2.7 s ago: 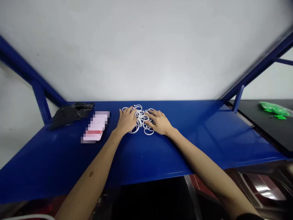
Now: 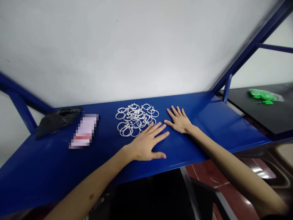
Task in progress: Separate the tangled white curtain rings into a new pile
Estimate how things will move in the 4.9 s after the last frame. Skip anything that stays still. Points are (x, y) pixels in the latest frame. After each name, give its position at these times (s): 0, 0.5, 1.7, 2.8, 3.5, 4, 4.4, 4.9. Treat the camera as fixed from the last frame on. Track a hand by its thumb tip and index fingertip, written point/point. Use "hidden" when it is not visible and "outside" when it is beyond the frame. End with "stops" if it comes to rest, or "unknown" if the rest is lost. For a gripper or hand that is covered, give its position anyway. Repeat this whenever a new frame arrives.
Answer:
left hand: (167, 159)/(169, 133) (166, 165)/(171, 141) unknown
right hand: (164, 120)/(167, 109) (169, 125)/(169, 112) unknown

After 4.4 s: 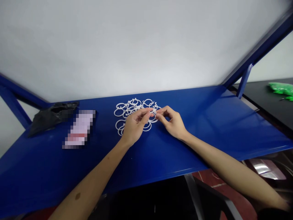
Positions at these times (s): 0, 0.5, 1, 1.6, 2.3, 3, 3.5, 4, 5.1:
white curtain ring: (154, 117) (156, 118) (180, 108) stops
white curtain ring: hidden hidden hidden (151, 115) (153, 119) (172, 109) (176, 111) stops
white curtain ring: hidden hidden hidden hidden (152, 107) (152, 107) (152, 107) (157, 110) (152, 121)
left hand: (150, 113)/(152, 109) (153, 117)/(157, 112) (147, 115)/(149, 113) (149, 113)/(149, 112) (151, 117)/(152, 117) (153, 120)/(154, 116) (153, 120)/(154, 119) (151, 118)/(152, 118) (149, 118)/(152, 120)
right hand: (156, 114)/(157, 114) (158, 114)/(158, 117) (176, 104)/(176, 102) (158, 118)/(157, 117) (157, 117)/(154, 117) (174, 105)/(170, 104) (169, 108)/(166, 101) (160, 114)/(160, 113) (157, 122)/(150, 120)

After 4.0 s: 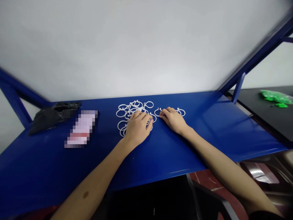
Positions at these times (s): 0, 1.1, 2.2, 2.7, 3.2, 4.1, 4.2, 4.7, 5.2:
white curtain ring: (158, 112) (154, 122) (173, 110) stops
white curtain ring: hidden hidden (153, 118) (155, 114) (154, 116) (155, 121) (155, 121) (177, 109) (176, 111)
left hand: (153, 120)/(153, 120) (151, 120)/(154, 121) (148, 117)/(149, 117) (150, 115)/(149, 111) (151, 114)/(152, 110) (153, 118)/(156, 116) (152, 118)/(155, 116) (148, 119)/(152, 113) (146, 119)/(147, 120)
right hand: (161, 116)/(161, 115) (159, 123)/(153, 121) (160, 119)/(155, 115) (162, 117)/(158, 118) (158, 118)/(160, 110) (159, 119)/(160, 123) (159, 122)/(159, 124) (175, 105)/(173, 106) (151, 126)/(155, 125)

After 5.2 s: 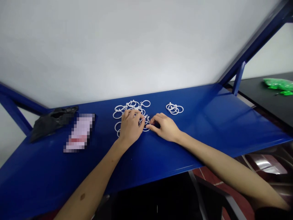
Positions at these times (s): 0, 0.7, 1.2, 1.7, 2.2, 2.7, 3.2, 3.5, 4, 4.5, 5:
white curtain ring: (146, 123) (149, 119) (163, 109) (173, 106) (169, 107) (169, 107) hidden hidden hidden hidden hidden
white curtain ring: hidden hidden (146, 126) (148, 121) (152, 120) (150, 123) (174, 104) (178, 103) (175, 103) stops
white curtain ring: hidden hidden hidden hidden hidden hidden (144, 119) (147, 115) (148, 115) (153, 119) (153, 122)
left hand: (144, 119)/(144, 120) (147, 115)/(147, 116) (147, 119)/(147, 114) (145, 117)/(145, 115) (150, 116)/(149, 111) (150, 117)/(150, 120) (149, 123)/(148, 121) (149, 119)/(150, 120) (154, 121)/(153, 122) (149, 119)/(152, 113) (149, 121)/(153, 116)
right hand: (148, 125)/(152, 124) (153, 118)/(152, 118) (165, 106)/(162, 107) (176, 100)/(175, 99) (154, 119)/(152, 115) (153, 122)/(153, 124) (173, 100)/(172, 100) (177, 100)/(177, 98) (152, 118)/(153, 119) (156, 117)/(153, 116) (155, 120)/(154, 122)

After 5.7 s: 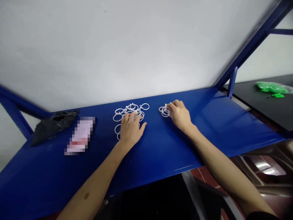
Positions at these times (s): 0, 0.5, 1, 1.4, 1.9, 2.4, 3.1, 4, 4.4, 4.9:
white curtain ring: (168, 110) (174, 108) (171, 108) hidden hidden hidden hidden hidden hidden hidden
white curtain ring: hidden hidden (148, 117) (148, 118) (149, 117) (150, 125) (172, 108) (171, 108) hidden hidden
white curtain ring: hidden hidden hidden hidden hidden hidden (149, 120) (150, 117) (150, 121) (159, 112)
left hand: (145, 122)/(143, 116) (141, 121)/(140, 121) (150, 124)/(152, 124) (146, 123)/(146, 121) (146, 120)/(147, 115) (145, 121)/(146, 123) (144, 122)/(145, 117) (148, 119)/(148, 112) (146, 121)/(151, 115) (152, 125)/(152, 115)
right hand: (166, 106)/(164, 108) (174, 104)/(174, 105) (151, 119)/(151, 115) (154, 116)/(152, 115) (155, 114)/(154, 114) (152, 123)/(151, 124) (171, 104)/(170, 102) (155, 116)/(154, 114) (153, 120)/(155, 122) (161, 109)/(160, 110)

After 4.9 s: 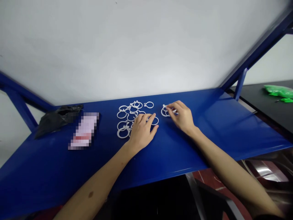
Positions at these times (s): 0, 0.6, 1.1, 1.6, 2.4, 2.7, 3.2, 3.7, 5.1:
white curtain ring: (165, 111) (179, 105) (178, 106) (178, 106) hidden hidden hidden hidden hidden
white curtain ring: (154, 121) (157, 121) (155, 115) (155, 119) (164, 111) (180, 105) stops
white curtain ring: hidden hidden hidden hidden hidden (144, 117) (150, 115) (161, 113) (172, 108)
left hand: (157, 124)/(157, 114) (155, 124)/(157, 124) (156, 121)/(157, 121) (150, 118)/(153, 115) (152, 121)/(150, 112) (144, 120)/(144, 119) (153, 119)/(150, 120) (153, 121)/(153, 118) (152, 121)/(152, 121)
right hand: (167, 109)/(166, 109) (177, 101)/(175, 103) (159, 115)/(158, 112) (157, 119)/(156, 118) (166, 108)/(163, 109) (181, 102)/(180, 101) (161, 117)/(159, 114) (160, 114)/(159, 115) (159, 117)/(158, 117)

